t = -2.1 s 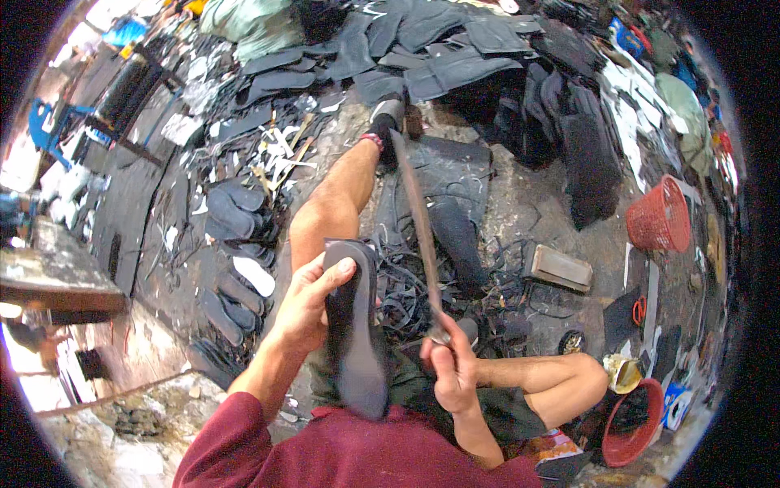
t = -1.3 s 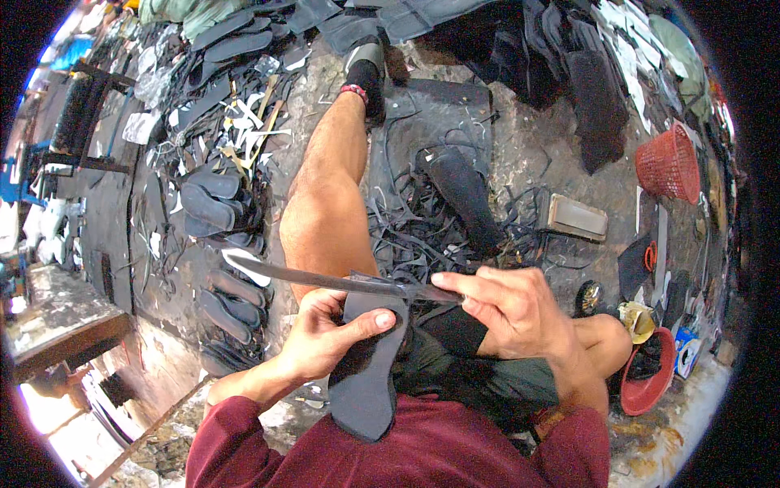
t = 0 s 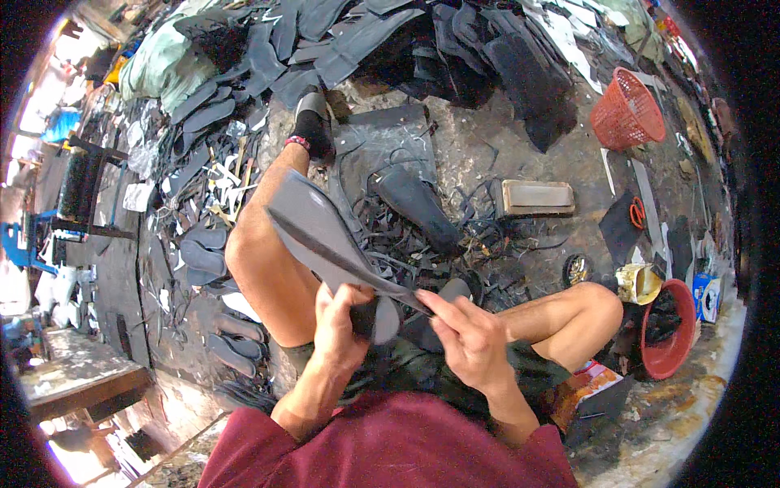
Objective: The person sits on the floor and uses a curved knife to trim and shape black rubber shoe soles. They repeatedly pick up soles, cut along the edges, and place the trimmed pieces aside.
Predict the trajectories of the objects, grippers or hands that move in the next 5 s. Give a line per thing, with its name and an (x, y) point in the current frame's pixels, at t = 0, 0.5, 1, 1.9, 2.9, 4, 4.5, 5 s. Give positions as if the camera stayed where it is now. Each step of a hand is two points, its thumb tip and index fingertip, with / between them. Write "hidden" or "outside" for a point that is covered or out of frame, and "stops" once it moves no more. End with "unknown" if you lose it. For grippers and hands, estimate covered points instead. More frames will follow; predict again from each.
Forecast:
long curved knife: (362, 274) (380, 298) (293, 222) (333, 338) (384, 293) (465, 165) (505, 184) (490, 190)
black rubber sole: (331, 254) (317, 270) (330, 308) (370, 383) (332, 277) (195, 286) (238, 379) (239, 379)
left hand: (349, 277)/(357, 276) (331, 292)/(347, 283) (343, 324)/(336, 289) (389, 362)/(391, 342) (339, 286)/(351, 270) (271, 327)/(206, 316) (261, 376)/(247, 385) (250, 337)/(237, 350)
right hand: (441, 321)/(431, 297) (434, 335)/(425, 313) (363, 263)/(346, 236) (433, 337)/(406, 313) (458, 339)/(451, 303) (427, 234)/(425, 216) (489, 208)/(489, 204) (473, 220)/(476, 215)

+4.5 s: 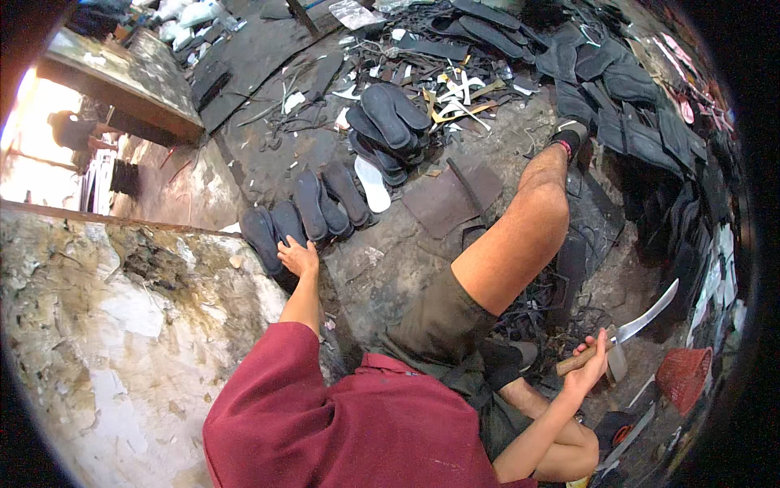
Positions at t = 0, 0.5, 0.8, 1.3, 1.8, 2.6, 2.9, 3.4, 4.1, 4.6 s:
long curved knife: (624, 332) (614, 324) (613, 317) (604, 303) (589, 278) (579, 341) (502, 365) (532, 272) (585, 308) (589, 328)
black rubber sole: (288, 227) (289, 228) (289, 228) (290, 221) (323, 226) stops
black rubber sole: (567, 274) (567, 274) (567, 274) (567, 274) (574, 273) (477, 319) (475, 324) (503, 313) (520, 350) (596, 270)
left hand: (307, 244)/(287, 237) (338, 210)/(313, 205) (309, 226)/(287, 231) (312, 240)/(292, 234) (403, 199)/(390, 178) (540, 265)/(537, 256) (530, 266)/(525, 264) (540, 282)/(532, 275) (550, 322)/(549, 316) (620, 300)/(610, 266)
right hand: (605, 333)/(603, 330) (590, 329)/(589, 326) (591, 323)/(590, 321) (580, 310)/(577, 310) (556, 300)/(576, 307) (565, 376)/(582, 361) (501, 410)/(513, 393) (544, 339)/(561, 311) (592, 342)/(587, 315) (556, 397)/(573, 376)

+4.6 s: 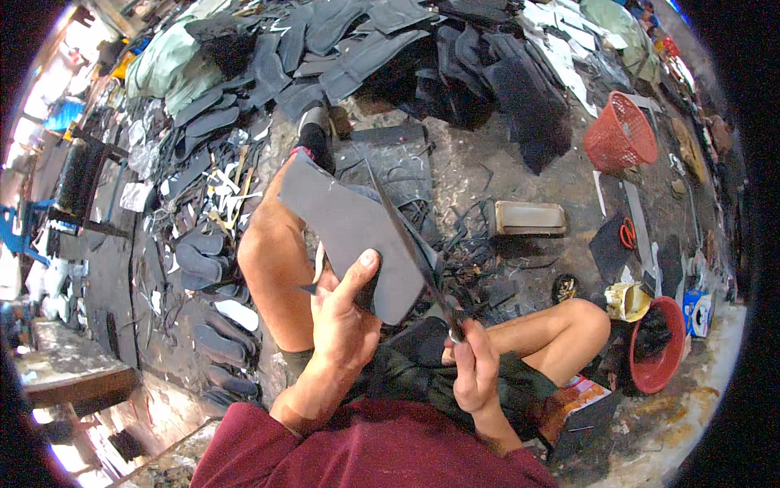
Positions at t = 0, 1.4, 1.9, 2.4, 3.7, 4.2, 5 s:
long curved knife: (423, 268) (314, 249) (347, 309) (342, 293) (396, 336) (299, 205) (477, 176)
black rubber sole: (356, 238) (322, 356) (319, 359) (351, 367) (310, 273) (323, 275) (359, 267)
left hand: (369, 253)/(356, 224) (308, 288)/(327, 287) (319, 308)/(328, 303) (338, 338)/(362, 327) (312, 300)/(333, 308) (338, 309)/(343, 299) (398, 328)/(351, 275)
right hand: (459, 345)/(456, 316) (372, 325)/(362, 292) (413, 337)/(397, 309) (390, 286)/(369, 279) (449, 365)/(439, 347) (354, 252)/(348, 226) (423, 218)/(434, 198)

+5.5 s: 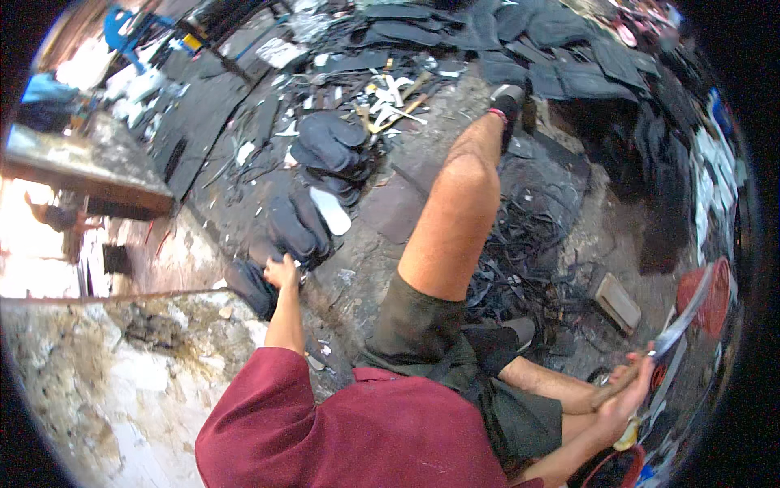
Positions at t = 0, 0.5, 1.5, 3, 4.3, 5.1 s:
long curved knife: (664, 339) (663, 360) (628, 316) (547, 382) (551, 167) (487, 324)
black rubber sole: (264, 255) hidden hidden (292, 265) stops
black rubber sole with white markings: hidden hidden hidden (515, 217) (505, 254) (459, 301)
black rubber sole: hidden hidden hidden (537, 199) (564, 238) (556, 214)
left hand: (286, 254)/(270, 259) (300, 208)/(288, 199) (670, 209)/(683, 211) (528, 222)/(509, 196) (511, 276)/(491, 232) (484, 231)/(493, 241)
right hand: (652, 357)/(647, 346) (649, 383)/(645, 378) (607, 342)/(626, 334) (536, 402)/(547, 381) (546, 219)/(550, 198) (501, 362)/(515, 341)

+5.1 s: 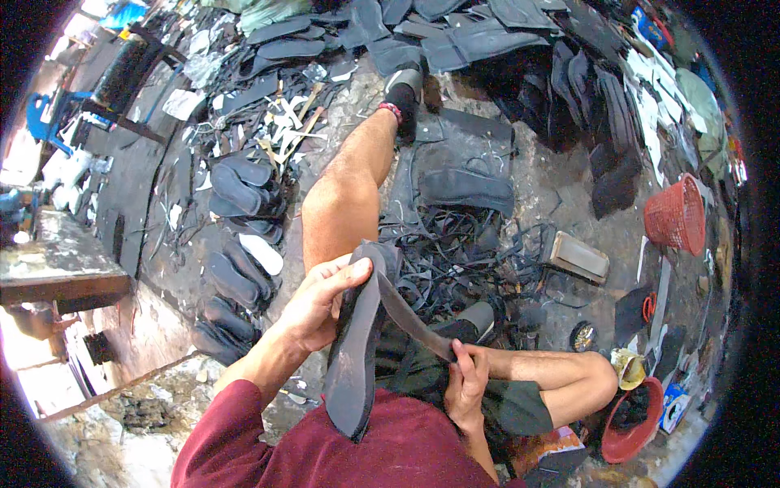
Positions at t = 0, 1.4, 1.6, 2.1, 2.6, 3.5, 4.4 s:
long curved knife: (420, 332) (404, 257) (433, 188) (486, 333) (421, 216) (441, 338) (511, 233)
black rubber sole with white markings: (357, 342) (366, 356) (343, 240) (401, 224) (382, 248) (376, 358) (396, 233)
left hand: (360, 265)/(380, 266) (377, 297)/(393, 288) (346, 306)/(375, 223) (438, 257)/(439, 235) (415, 311)/(422, 275) (394, 308)/(410, 299) (462, 274)/(445, 235)
right hand: (450, 363)/(453, 342) (458, 267)/(426, 242) (501, 308)/(500, 263) (495, 382)/(507, 362) (451, 289)/(460, 255) (485, 380)/(486, 359) (517, 359)/(526, 325)

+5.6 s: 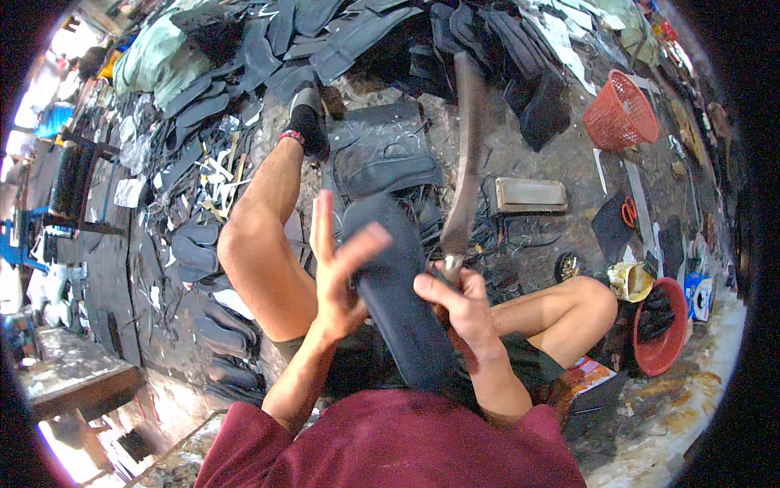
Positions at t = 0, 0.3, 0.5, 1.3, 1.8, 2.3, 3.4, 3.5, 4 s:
long curved knife: (463, 207) (516, 176) (495, 165) (479, 147) (497, 211) (405, 323) (436, 276) (437, 287) (414, 304)
black rubber sole with white markings: (396, 293) (435, 217) (376, 194) (227, 375) stops
black rubber sole: (392, 174) (392, 174) (396, 174) (409, 174) (388, 283) (324, 350) (295, 223) (306, 217) (316, 269)
left hand: (383, 268)/(380, 234) (426, 314)/(333, 236) (371, 308)/(291, 247) (225, 381)/(211, 393) (347, 300)/(308, 235) (288, 288)/(302, 275) (322, 224)/(320, 207) (329, 218)/(331, 202) (353, 308)/(348, 266)
right hand: (422, 276)/(426, 277) (453, 223)/(458, 216) (460, 238)/(466, 228) (457, 163)/(467, 162) (471, 245)/(479, 241) (450, 356)/(445, 332) (471, 330)/(467, 307) (465, 336)/(463, 313) (465, 337)/(459, 312)

